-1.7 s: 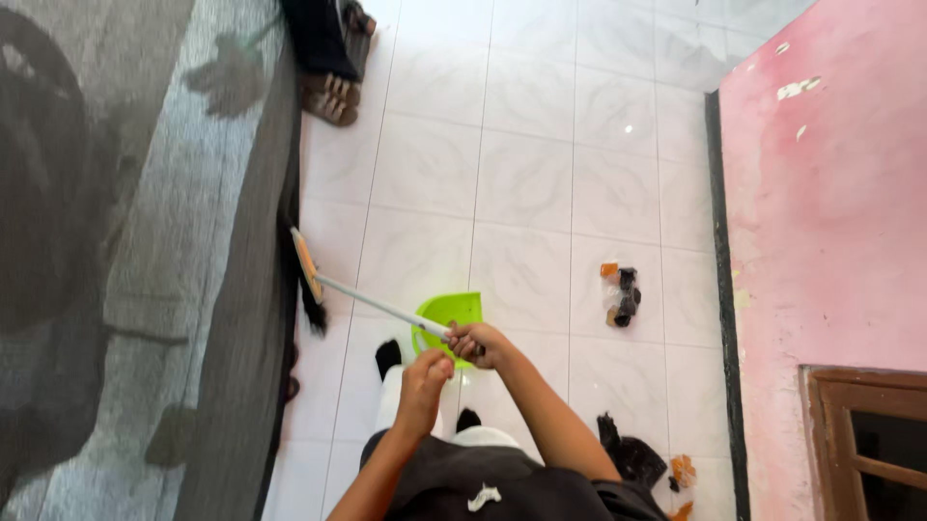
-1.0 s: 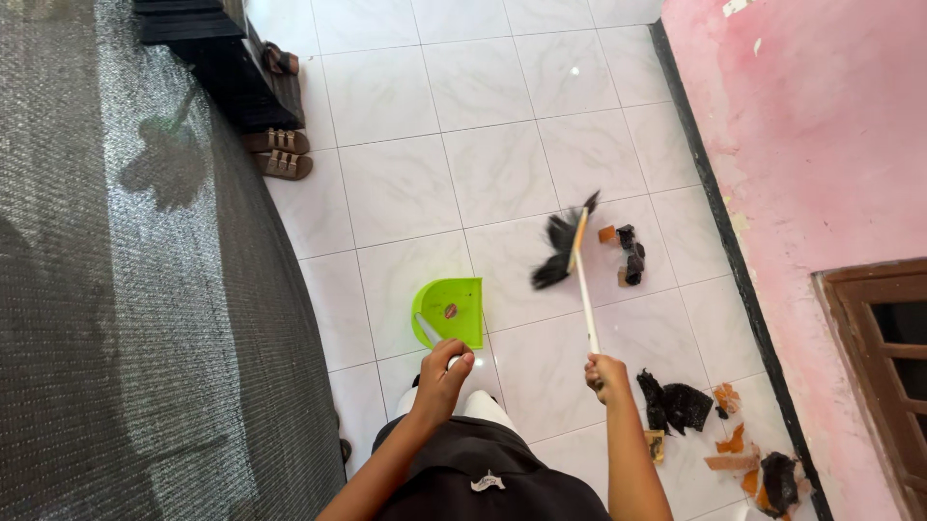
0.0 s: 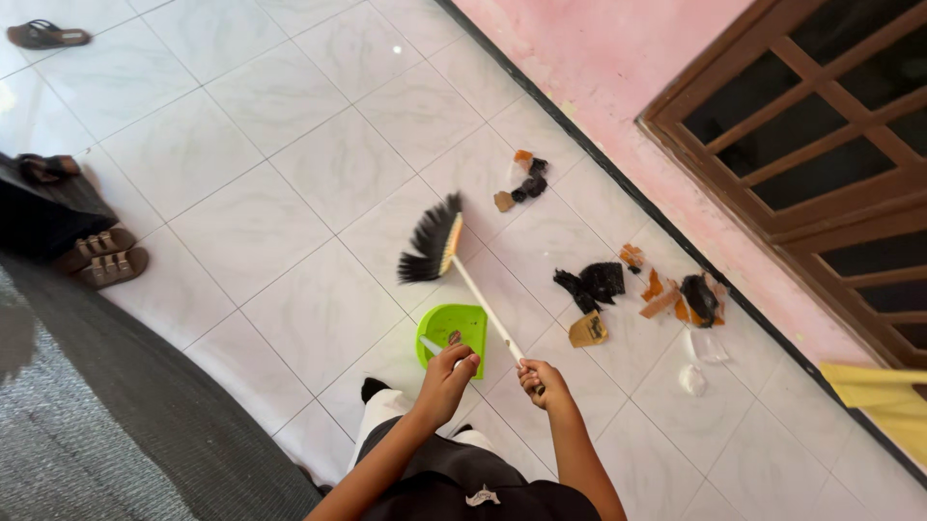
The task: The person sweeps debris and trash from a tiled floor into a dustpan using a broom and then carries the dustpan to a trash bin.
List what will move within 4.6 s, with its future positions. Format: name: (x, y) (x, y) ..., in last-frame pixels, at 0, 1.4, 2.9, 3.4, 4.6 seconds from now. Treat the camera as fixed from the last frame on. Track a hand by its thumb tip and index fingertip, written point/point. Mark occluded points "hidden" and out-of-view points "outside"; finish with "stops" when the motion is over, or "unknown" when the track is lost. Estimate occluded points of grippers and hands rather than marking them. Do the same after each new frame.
broom with white handle and black bristles: (469, 282) (609, 402) (664, 369) outside outside
green long-handled dustpan: (452, 334) (587, 427) (618, 364) (707, 424) (869, 430)
left hand: (475, 357)/(470, 368) (567, 442)/(554, 452) (566, 353)/(548, 367) (669, 407)/(651, 420) (843, 430)/(825, 434)
right hand: (515, 354)/(511, 360) (582, 475)/(586, 485) (552, 492)/(555, 482) outside outside

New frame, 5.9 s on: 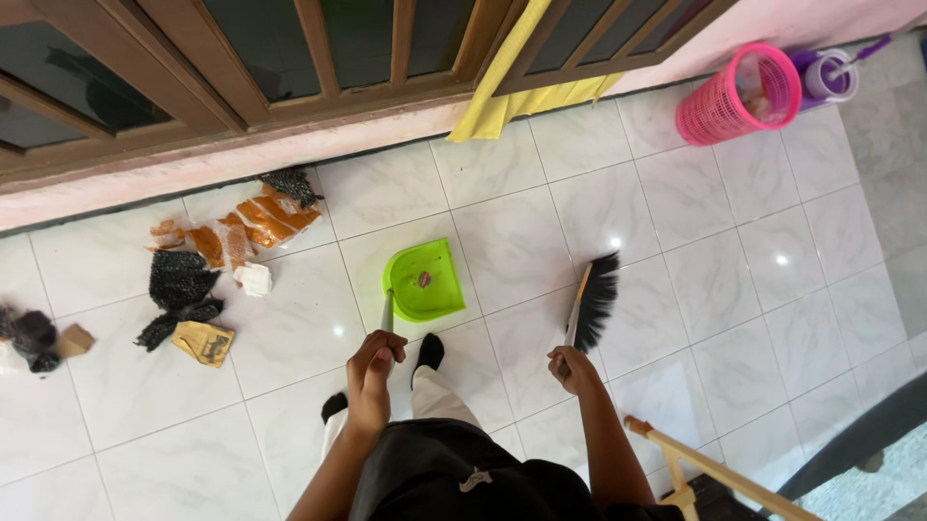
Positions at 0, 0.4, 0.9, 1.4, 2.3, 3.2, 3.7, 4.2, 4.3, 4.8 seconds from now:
broom with white handle and black bristles: (577, 311) (511, 229) (386, 236) (460, 277) (401, 329) (346, 363) (217, 508) (177, 362) (180, 331) (14, 295)
green long-handled dustpan: (423, 281) (421, 276) (353, 325) (259, 471) outside outside outside outside outside outside
clear plastic wrap with orange tape: (253, 227) (253, 227) (253, 227) (253, 227) (253, 227) (253, 227) (253, 227) outside outside outside
black bubble wrap scrap: (291, 184) (291, 184) (291, 184) (291, 184) hidden hidden hidden outside outside outside
clear plastic tray: (342, 256) (342, 256) (342, 256) (342, 256) (342, 256) (342, 256) (342, 256) outside outside hidden
white crumpled tissue: (253, 278) (253, 278) (253, 278) (253, 278) (253, 278) (253, 278) (253, 278) (253, 278) (253, 278) (161, 309)
left hand: (385, 349)/(396, 357) (416, 341)/(423, 350) (387, 385)/(392, 383) outside outside outside outside outside outside outside
right hand: (548, 351)/(567, 355) (528, 345)/(529, 343) (565, 363)/(558, 348) (475, 341)/(481, 339) (441, 400)/(453, 401) (405, 448)/(415, 445) (301, 496)/(311, 490) (376, 379)/(370, 368) (347, 353)/(345, 347) (160, 270)/(162, 264)

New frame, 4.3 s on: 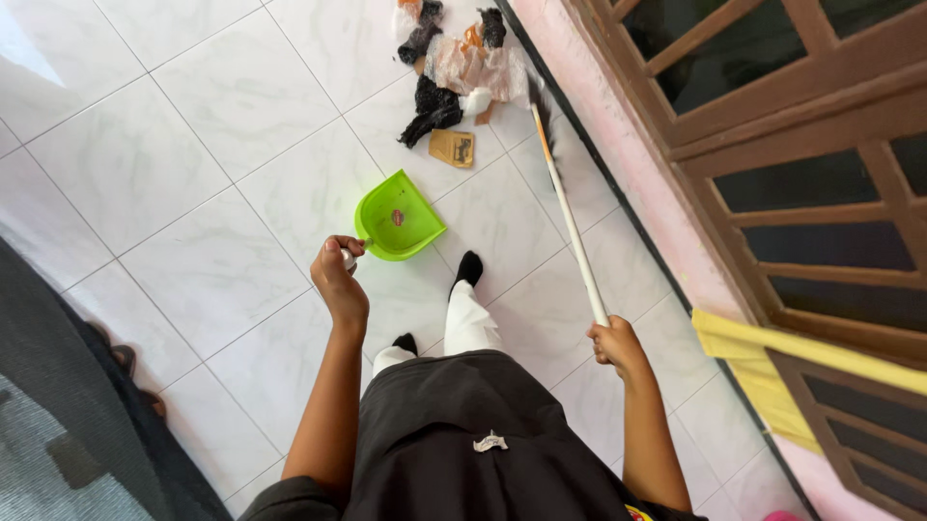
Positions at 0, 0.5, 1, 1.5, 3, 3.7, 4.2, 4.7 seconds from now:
broom with white handle and black bristles: (562, 195) (539, 66) (506, 55) (475, 145) (491, 169) (483, 130) (514, 73) (482, 14)
green long-handled dustpan: (397, 219) (423, 98) (451, 70) (449, 88) (399, 160) (250, 261) (202, 226) (221, 263)
brown paper packet: (452, 148) (452, 148) (452, 148) (459, 147) (405, 200) (329, 257) (294, 246) (301, 293)
crumpled black plastic bag: (437, 100) (437, 100) (437, 100) (387, 128) hidden (286, 200) stops
twisted black plastic scrap: (419, 129) (419, 129) (419, 129) (429, 125) hidden (235, 278) (196, 244) (213, 281)
clear plastic wrap with orange tape: (471, 65) outside outside (377, 10) (316, 153) stops
black bubble wrap scrap: (492, 26) outside outside outside (297, 102) stops
clear plastic tray: (516, 80) hidden hidden hidden (330, 52) (315, 82) stops
white crumpled tissue: (477, 100) (464, 72) (450, 41) (375, 98) hidden hidden hidden hidden
brown tape scrap: (519, 101) (519, 101) (519, 101) (519, 101) (519, 101) (519, 101) (475, 5) (454, 2)
left hand: (328, 242)/(358, 254) (371, 81)/(398, 108) outside/(430, 33) (426, 0)/(435, 44) (350, 103)/(378, 136) (89, 350)/(178, 333) (43, 313)/(129, 293) (100, 334)/(165, 320)
right hand: (589, 333)/(593, 328) (588, 159)/(596, 159) (593, 140)/(590, 118) (598, 221)/(585, 203) (667, 254)/(656, 232) (551, 188)/(555, 189) (616, 128)/(616, 126) (550, 51)/(555, 50)

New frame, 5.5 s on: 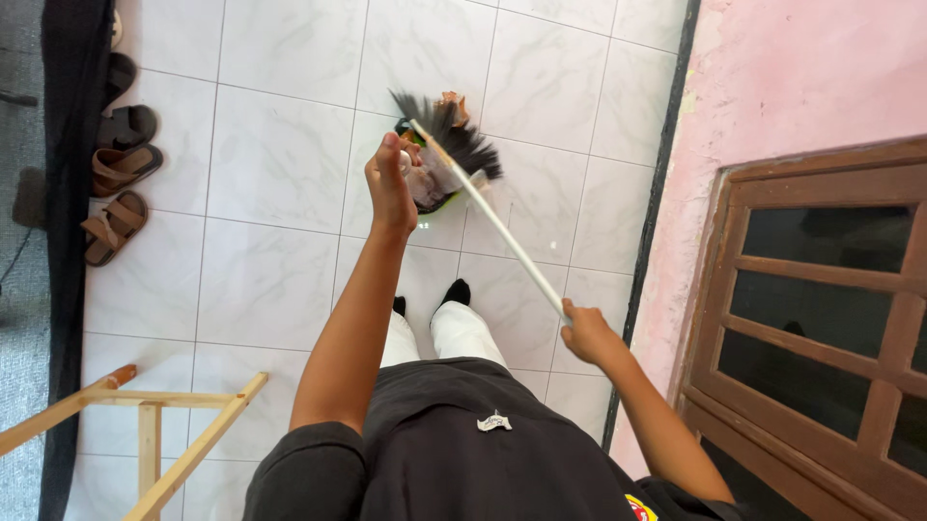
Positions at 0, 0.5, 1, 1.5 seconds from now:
broom with white handle and black bristles: (482, 203) (472, 248) (508, 315) (501, 493)
green long-handled dustpan: (429, 185) (429, 222) (486, 275) (521, 466)
clear plastic wrap with orange tape: (429, 177) (434, 210) (486, 229) (514, 351)
clear plastic tray: (477, 177) (488, 245) hidden hidden
brown tape scrap: (453, 107) (462, 159) stops
left hand: (387, 136)/(412, 160) (418, 185)/(424, 202) (469, 309)/(463, 324) (531, 500)/(525, 512)
right hand: (568, 326)/(568, 296) (541, 390)/(540, 354) (503, 489)/(524, 458) outside

